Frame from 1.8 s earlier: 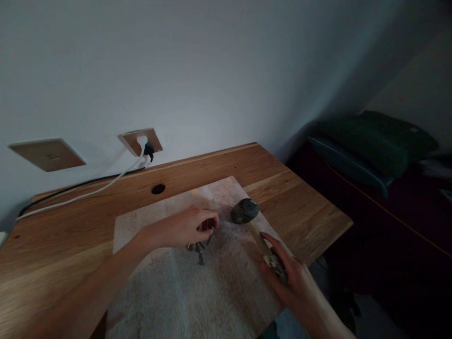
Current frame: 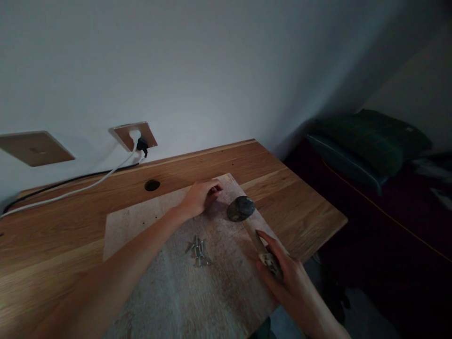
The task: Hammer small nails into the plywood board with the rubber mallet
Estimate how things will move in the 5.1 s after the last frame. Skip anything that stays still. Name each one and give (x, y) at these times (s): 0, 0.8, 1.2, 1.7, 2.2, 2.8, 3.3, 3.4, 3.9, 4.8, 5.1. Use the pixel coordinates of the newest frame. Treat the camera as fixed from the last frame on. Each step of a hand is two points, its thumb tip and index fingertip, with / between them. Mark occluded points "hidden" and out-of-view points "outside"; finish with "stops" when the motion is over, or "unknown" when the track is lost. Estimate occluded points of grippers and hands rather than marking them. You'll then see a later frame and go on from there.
black rubber mallet with wooden handle: (254, 236) (254, 225) (253, 223) (248, 213) (246, 213) (247, 214) (246, 215) (246, 216) (254, 224) stops
left hand: (219, 193)/(221, 195) (217, 196)/(223, 191) (217, 196)/(224, 187) (218, 196)/(224, 185) (217, 196)/(224, 185) (215, 196)/(224, 188) (213, 197)/(222, 189) (214, 197)/(222, 189) (205, 247)/(204, 242) (205, 193)/(212, 192) (207, 195)/(211, 195)
right hand: (260, 257)/(254, 233) (250, 240)/(249, 235) (249, 234)/(247, 229) (245, 225)/(245, 215) (245, 226)/(244, 214) (244, 228)/(246, 215) (243, 230)/(245, 216) (244, 232)/(247, 218) (254, 241)/(256, 228) stops

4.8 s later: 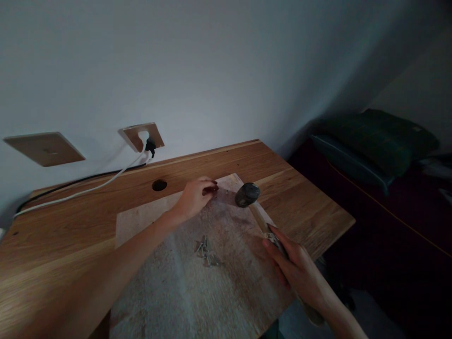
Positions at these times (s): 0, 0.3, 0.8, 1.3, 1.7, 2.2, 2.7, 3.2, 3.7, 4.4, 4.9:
black rubber mallet with wooden handle: (263, 226) (264, 227) (263, 226) (243, 218) (243, 218) (255, 234) (255, 234) (254, 233) (242, 225) (232, 221) (256, 230)
small metal nail: hidden hidden hidden hidden hidden hidden (201, 217) (207, 196) (205, 196) (204, 197) (207, 199)
left hand: (212, 193)/(219, 192) (214, 195)/(218, 195) (210, 197)/(219, 194) (209, 199)/(218, 188) (210, 199)/(220, 188) (199, 245)/(202, 241) (193, 224)/(201, 226) (200, 202)/(206, 200) (203, 202)/(208, 194) (201, 204)/(209, 190) (214, 229)/(217, 230)
right hand: (264, 239)/(260, 227) (263, 239)/(261, 227) (262, 239)/(259, 226) (243, 230)/(243, 216) (243, 230)/(242, 216) (258, 251)/(254, 236) (260, 251)/(257, 235) (259, 250)/(256, 234) (243, 240)/(242, 226) (234, 234)/(233, 222) (258, 245)/(256, 231)

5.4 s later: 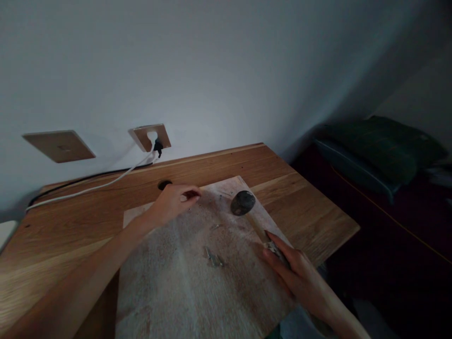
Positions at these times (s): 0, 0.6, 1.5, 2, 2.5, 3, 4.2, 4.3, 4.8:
black rubber mallet with wooden handle: (260, 234) (260, 234) (226, 225) (226, 228) (248, 239) (248, 238) (217, 228) (217, 228) (237, 238)
left hand: (198, 199)/(202, 200) (197, 205)/(198, 208) (192, 208)/(202, 194) (192, 207)/(202, 195) (211, 227)/(212, 223) (192, 210)/(200, 210) (184, 211)/(191, 198) (183, 211)/(191, 199) (194, 229)/(195, 229)
right hand: (262, 247)/(258, 237) (262, 247)/(259, 236) (227, 240)/(224, 229) (228, 242)/(226, 228) (251, 253)/(249, 239) (252, 252)/(248, 240) (220, 242)/(216, 231) (219, 243)/(216, 230) (242, 255)/(240, 238)

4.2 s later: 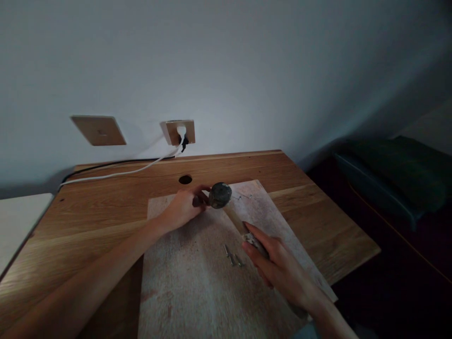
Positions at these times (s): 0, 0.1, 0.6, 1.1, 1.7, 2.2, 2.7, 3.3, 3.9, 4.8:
black rubber mallet with wooden handle: (239, 227) (239, 228) (256, 241) (258, 241) (257, 241) (228, 228) (229, 229) (254, 244) stops
small metal nail: (208, 200) (208, 200) (218, 203) stops
left hand: (205, 206)/(212, 195) (203, 206)/(212, 195) (216, 225)/(217, 225) (217, 236)/(221, 237) (199, 207)/(203, 209) (193, 209)/(202, 198) (192, 209)/(202, 198) (238, 275)/(234, 271) (237, 265)/(231, 269) (190, 208)/(193, 209)
right hand: (243, 241)/(236, 230) (242, 242)/(235, 229) (263, 257)/(258, 241) (265, 258)/(257, 243) (263, 256)/(258, 242) (231, 245)/(227, 229) (231, 245)/(228, 229) (259, 259)/(254, 244) (260, 259)/(254, 245) (255, 259)/(252, 243)

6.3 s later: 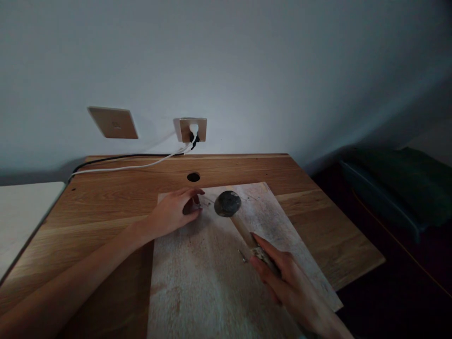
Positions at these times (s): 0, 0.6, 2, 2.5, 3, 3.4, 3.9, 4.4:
black rubber mallet with wooden handle: (246, 237) (267, 243) (217, 233) (216, 234) (226, 234) (271, 247) (284, 253) (277, 255)
left hand: (196, 208)/(203, 198) (237, 252)/(239, 255) (181, 211)/(190, 197) (178, 212)/(190, 198) (181, 211)/(190, 199) (186, 210)/(191, 201) stops
right hand: (251, 255)/(246, 238) (271, 260)/(263, 246) (220, 250)/(214, 233) (219, 254)/(213, 235) (229, 253)/(221, 239) (273, 262)/(266, 248) (288, 260)/(274, 252) (270, 268)/(269, 244)

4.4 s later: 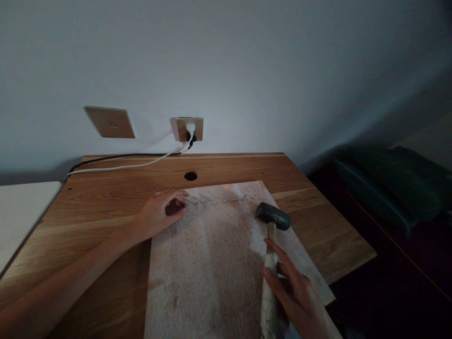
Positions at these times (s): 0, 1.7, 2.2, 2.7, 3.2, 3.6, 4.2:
plywood board: (230, 263) (230, 263) (230, 263) (230, 263) (230, 263) (229, 257) (237, 257)
left hand: (183, 207)/(188, 199) (183, 207)/(186, 201) (183, 207)/(187, 200) (184, 207)/(188, 200) (181, 210)/(186, 196) (156, 228)/(172, 185) (166, 229)/(178, 185)
right hand: (265, 262)/(265, 241) (286, 264)/(277, 253) unknown

